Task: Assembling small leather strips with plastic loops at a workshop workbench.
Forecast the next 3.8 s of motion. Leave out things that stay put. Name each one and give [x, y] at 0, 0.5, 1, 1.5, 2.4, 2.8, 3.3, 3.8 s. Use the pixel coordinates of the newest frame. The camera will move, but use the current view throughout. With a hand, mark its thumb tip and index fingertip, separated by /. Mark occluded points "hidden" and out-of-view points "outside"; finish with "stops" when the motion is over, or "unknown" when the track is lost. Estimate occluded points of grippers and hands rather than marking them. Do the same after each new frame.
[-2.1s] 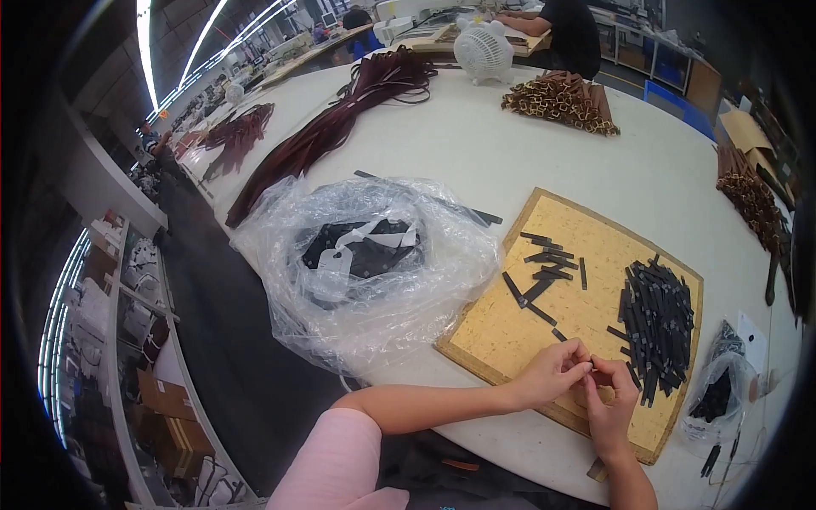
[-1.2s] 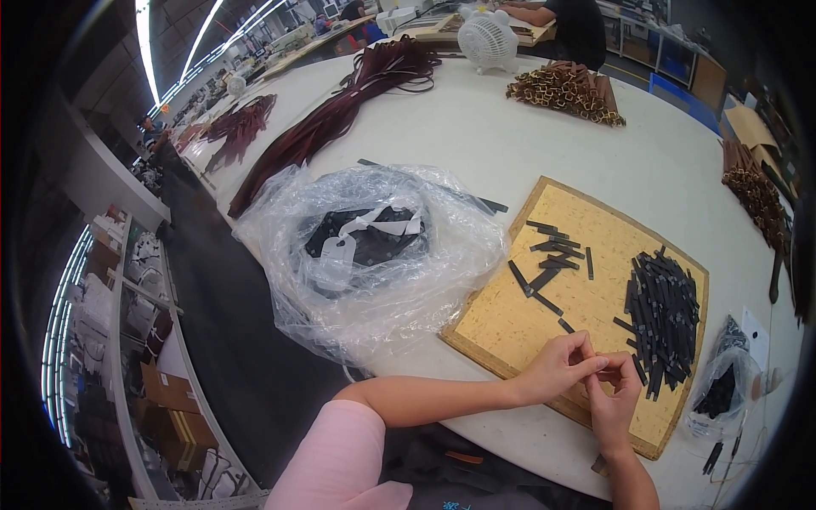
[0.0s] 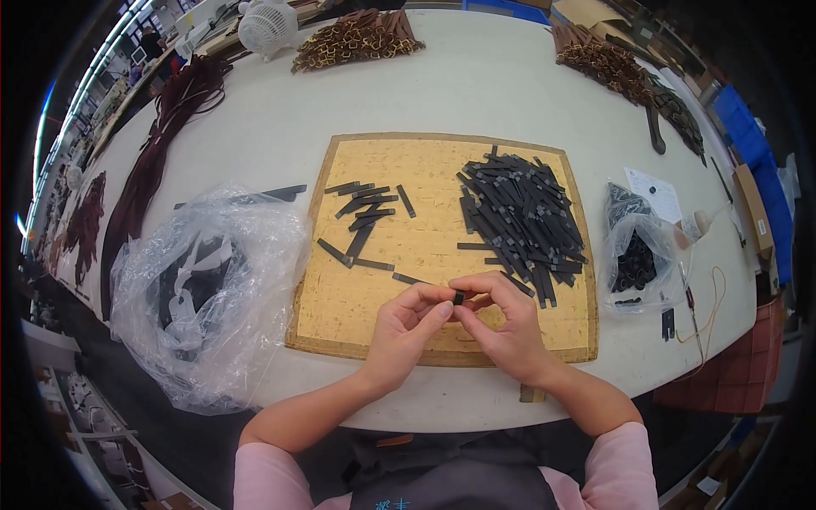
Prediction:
short black leather strip: [459, 298] [455, 300] [451, 298] [441, 296] hidden hidden hidden hidden
short black leather strip: [411, 280] [411, 280] [411, 280] [411, 280] [411, 280] [405, 294] [428, 295] [463, 327]
left hand: [446, 306]/[453, 297] [451, 311]/[452, 285] [448, 310]/[452, 285] [440, 312]/[439, 289] [348, 230]/[351, 219] [377, 280]/[377, 269] [418, 295]/[417, 288] [453, 326]/[449, 324]
right hand: [460, 308]/[458, 286] [462, 303]/[447, 288] [465, 297]/[454, 294] [452, 301]/[445, 303] [538, 251]/[539, 245] [422, 293]/[422, 279] [441, 299]/[443, 285] [481, 330]/[479, 325]

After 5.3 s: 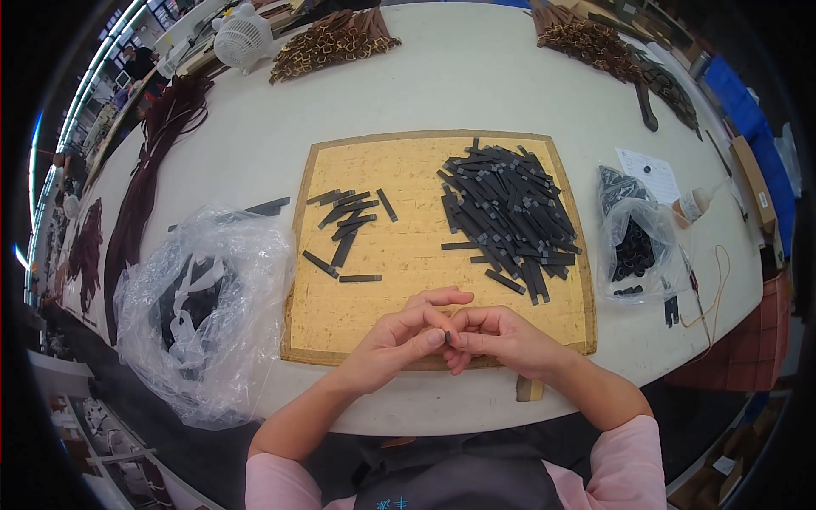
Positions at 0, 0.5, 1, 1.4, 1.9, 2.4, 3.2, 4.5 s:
short black leather strip: [447, 337] [452, 328] [452, 315] [450, 313] [450, 317] [453, 313] [452, 307] [454, 323]
left hand: [441, 334]/[453, 344] [443, 334]/[444, 329] [433, 319]/[429, 304] [441, 325]/[436, 318] [436, 319]/[435, 310] [442, 319]/[442, 309] [442, 316]/[441, 308] [450, 329]/[447, 328]
right hand: [457, 335]/[436, 339] [456, 337]/[444, 320] [462, 318]/[450, 306] [461, 316]/[449, 301] [460, 319]/[452, 304] [464, 315]/[458, 303] [462, 315]/[458, 308] [469, 326]/[465, 320]

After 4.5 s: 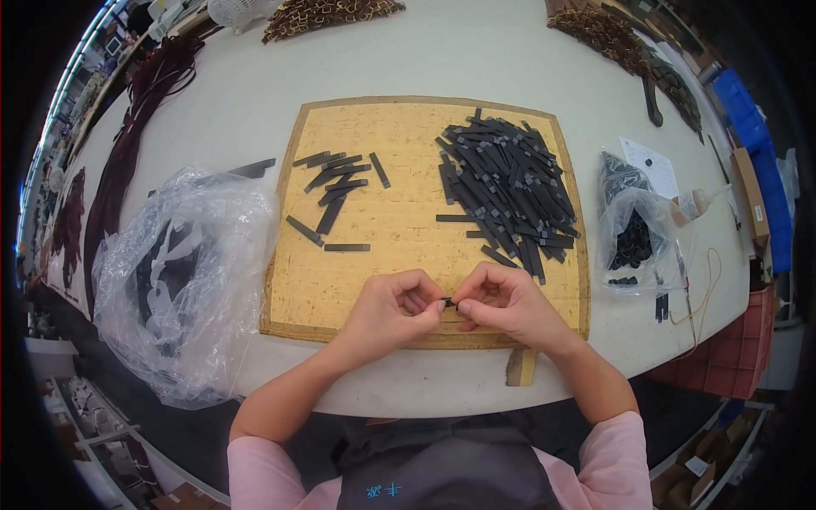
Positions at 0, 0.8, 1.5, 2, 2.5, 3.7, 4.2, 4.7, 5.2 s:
left hand: [441, 307]/[437, 306] [435, 295]/[433, 295] [436, 296]/[433, 295] [435, 292]/[433, 294] [435, 292]/[433, 294] [434, 292]/[432, 294] [433, 293]/[431, 294] [434, 294]/[428, 294] [442, 322]/[440, 313]
right hand: [462, 306]/[457, 298] [447, 299]/[450, 300] [448, 295]/[454, 299] [447, 293]/[453, 298] [447, 294]/[453, 299] [446, 293]/[452, 298] [444, 294]/[451, 299] [445, 298]/[455, 298] [457, 320]/[467, 313]

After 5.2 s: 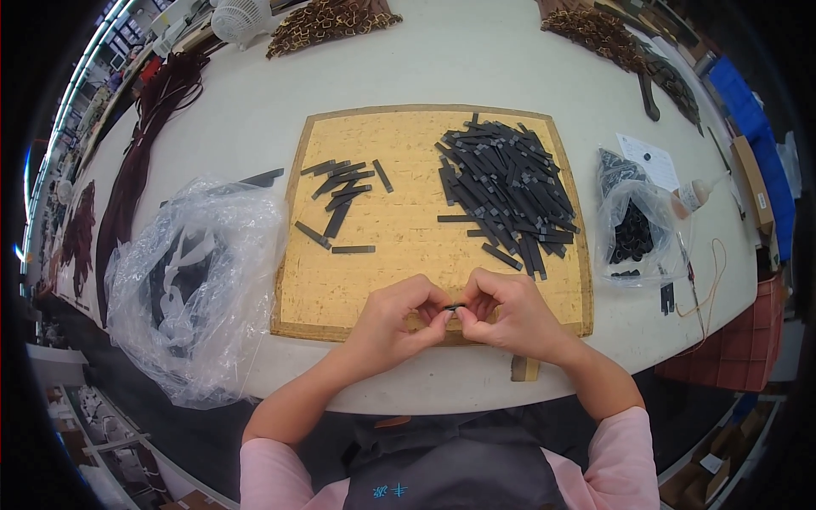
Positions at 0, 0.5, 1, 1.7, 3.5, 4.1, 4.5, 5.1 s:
right hand: [460, 317]/[470, 309] [466, 319]/[464, 305] [466, 318]/[472, 312] [464, 318]/[470, 314] [456, 317]/[458, 320] [461, 306]/[447, 304] [457, 313]/[460, 314] [456, 315]/[457, 311]

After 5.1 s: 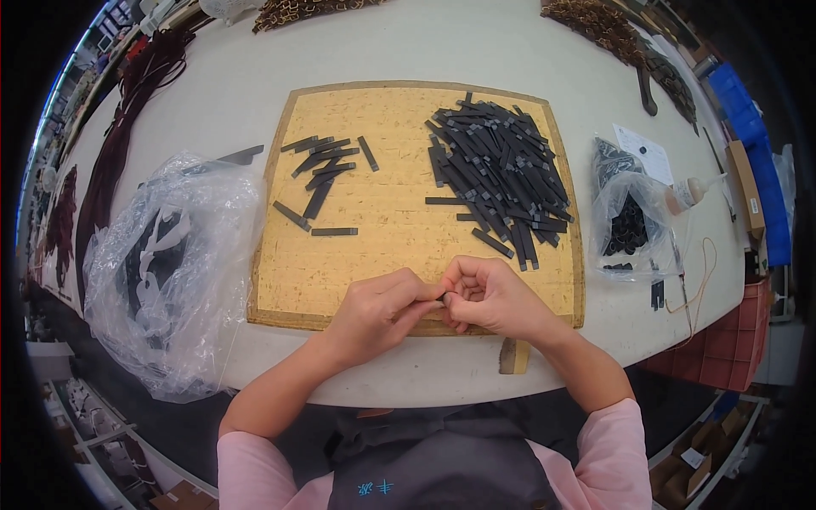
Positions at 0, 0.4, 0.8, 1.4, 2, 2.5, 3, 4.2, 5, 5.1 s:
short black leather strip: [442, 298] [443, 292] [444, 300] [443, 296] [434, 282] [432, 273] [430, 273] hidden hidden hidden
short black leather strip: [334, 231] [334, 231] [334, 231] [334, 231] [334, 231] [334, 231] [334, 231] [328, 235] [442, 277] [440, 286]
right hand: [443, 303]/[444, 299] [452, 290]/[444, 291] [447, 297]/[450, 299] [444, 303]/[442, 301] [436, 290]/[438, 286] [443, 284]/[440, 275] [446, 283]/[447, 277] [346, 228]/[343, 218] [470, 269]/[456, 277] [457, 286]/[449, 290]

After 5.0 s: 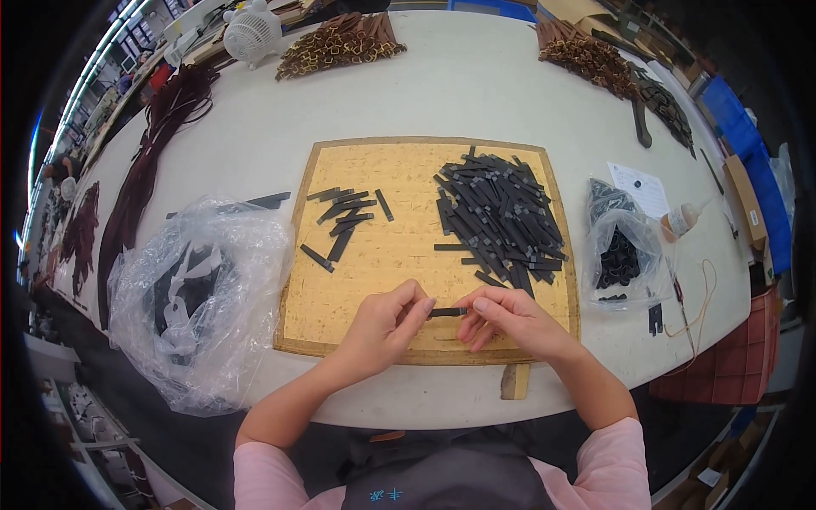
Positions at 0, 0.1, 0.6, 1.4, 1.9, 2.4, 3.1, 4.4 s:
short black leather strip: [446, 312] [445, 320] [447, 331] [448, 323] stops
left hand: [429, 304]/[420, 316] [430, 310]/[418, 320] [434, 337]/[447, 319] [435, 335]/[437, 321] [441, 332]/[440, 324] [442, 330]/[440, 329] [440, 327]/[436, 328] [439, 324]/[434, 326]
right hand: [471, 305]/[459, 313] [460, 320]/[453, 325] [464, 320]/[454, 326] [460, 331]/[451, 314] [457, 327]/[456, 317] [462, 329]/[451, 320] [456, 328]/[454, 328] [449, 326]/[454, 329]

